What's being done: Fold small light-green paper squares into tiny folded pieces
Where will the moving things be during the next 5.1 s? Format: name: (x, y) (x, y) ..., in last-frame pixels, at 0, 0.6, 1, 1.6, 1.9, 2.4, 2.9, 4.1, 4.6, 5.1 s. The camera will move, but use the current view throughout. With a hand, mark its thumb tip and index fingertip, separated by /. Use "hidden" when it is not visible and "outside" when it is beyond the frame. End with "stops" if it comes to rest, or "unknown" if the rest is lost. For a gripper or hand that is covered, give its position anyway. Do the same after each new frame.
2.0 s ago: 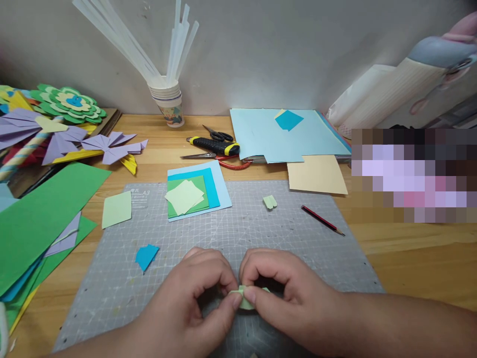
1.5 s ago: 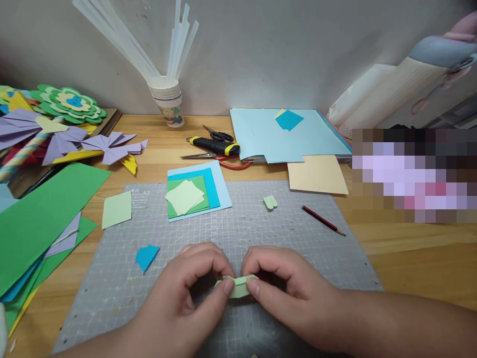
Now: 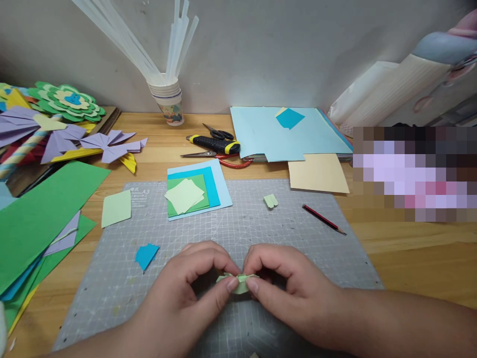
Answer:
partly folded light-green paper: (241, 284) (243, 287) (243, 290) (240, 291) (238, 289) (245, 301) (249, 273) (260, 286) (248, 254) (258, 250)
left hand: (237, 276)/(238, 287) (242, 279)/(244, 294) (239, 280)/(239, 299) (235, 280)/(232, 300) (232, 281)/(229, 297) (242, 292)/(236, 310) (238, 278)/(237, 288) (245, 301)/(246, 308) (244, 259)/(238, 265) (247, 258)/(249, 261)
right hand: (249, 282)/(252, 293) (247, 282)/(253, 293) (249, 285)/(255, 296) (245, 291)/(252, 300) (248, 291)/(254, 303) (248, 293)/(253, 302) (244, 288)/(256, 302) (251, 295)/(264, 313) (239, 258)/(240, 266) (247, 248)/(252, 258)

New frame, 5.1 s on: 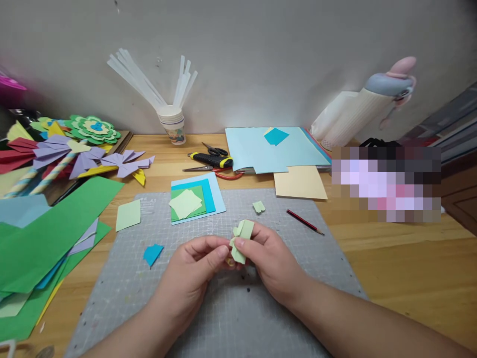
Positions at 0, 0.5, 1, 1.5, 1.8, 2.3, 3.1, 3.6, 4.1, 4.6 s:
partly folded light-green paper: (241, 241) (241, 246) (239, 244) (239, 245) (239, 245) (241, 246) (237, 247) stops
left hand: (232, 246)/(234, 250) (235, 250)/(231, 252) (233, 248)/(233, 253) (234, 252)/(231, 258) (232, 250)/(231, 259) (230, 248)/(231, 255) (228, 248)/(223, 260) (231, 250)/(226, 271) (229, 252)/(226, 268) (228, 253)/(225, 262)
right hand: (232, 238)/(237, 248) (231, 248)/(243, 258) (234, 245)/(236, 256) (234, 248)/(241, 259) (234, 248)/(242, 259) (234, 248)/(242, 260) (229, 254)/(238, 265) (230, 259)/(234, 272) (231, 255)/(235, 268) (231, 253)/(238, 267)

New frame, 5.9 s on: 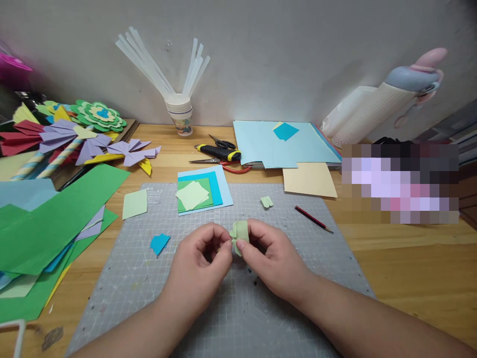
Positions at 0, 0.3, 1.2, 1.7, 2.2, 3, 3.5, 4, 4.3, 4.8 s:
partly folded light-green paper: (239, 237) (239, 237) (240, 241) (247, 232) (247, 234) (247, 236) (246, 237) (244, 244) stops
left hand: (231, 245)/(229, 250) (233, 244)/(230, 250) (232, 247)/(228, 256) (239, 233)/(239, 245) (242, 237)/(238, 244) (240, 239)/(236, 249) (240, 240)/(230, 251) (242, 247)/(234, 265) (241, 249)/(230, 268) (234, 237)/(230, 253)
right hand: (239, 242)/(245, 253) (240, 243)/(245, 254) (240, 250)/(250, 262) (242, 239)/(240, 244) (243, 242)/(241, 251) (244, 243)/(245, 253) (243, 243)/(245, 253) (239, 247)/(245, 258) (240, 244)/(252, 257) (237, 246)/(244, 257)

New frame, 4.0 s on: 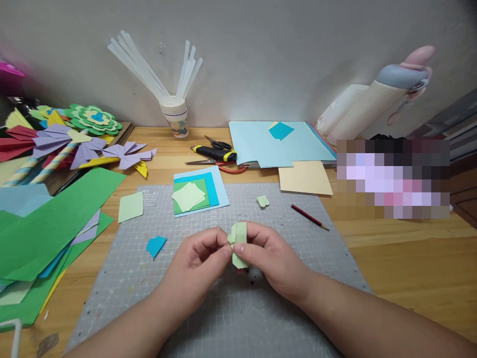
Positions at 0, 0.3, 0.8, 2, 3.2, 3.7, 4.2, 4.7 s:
partly folded light-green paper: (238, 244) (241, 245) (238, 244) (243, 235) (241, 239) (240, 240) (239, 244) (234, 247)
left hand: (236, 246)/(229, 265) (236, 248)/(225, 268) (229, 237)/(225, 253) (238, 241)/(232, 247) (237, 246)/(224, 257) (232, 240)/(227, 253) (232, 246)/(226, 259) (227, 254)/(222, 266)
right hand: (233, 247)/(240, 258) (234, 244)/(246, 256) (232, 246)/(239, 257) (238, 239)/(245, 251) (236, 246)/(244, 255) (236, 246)/(242, 257) (236, 246)/(248, 258) (233, 253)/(247, 267)

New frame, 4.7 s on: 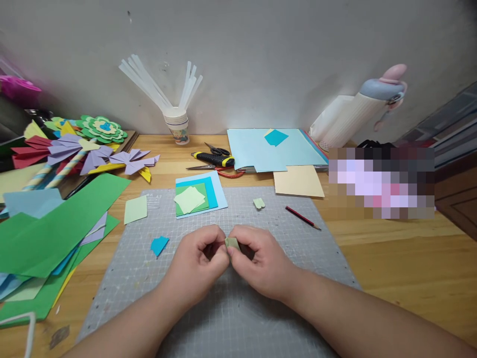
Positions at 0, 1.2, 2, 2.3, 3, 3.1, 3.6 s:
left hand: (225, 250)/(221, 261) (234, 235)/(228, 241) (232, 233)/(229, 241) (233, 234)/(227, 243) (228, 232)/(222, 252) (229, 234)/(221, 255) (227, 234)/(218, 254)
right hand: (231, 249)/(243, 261) (234, 236)/(243, 245) (235, 235)/(242, 245) (235, 237)/(242, 247) (231, 237)/(237, 250) (230, 240)/(237, 253) (228, 240)/(235, 253)

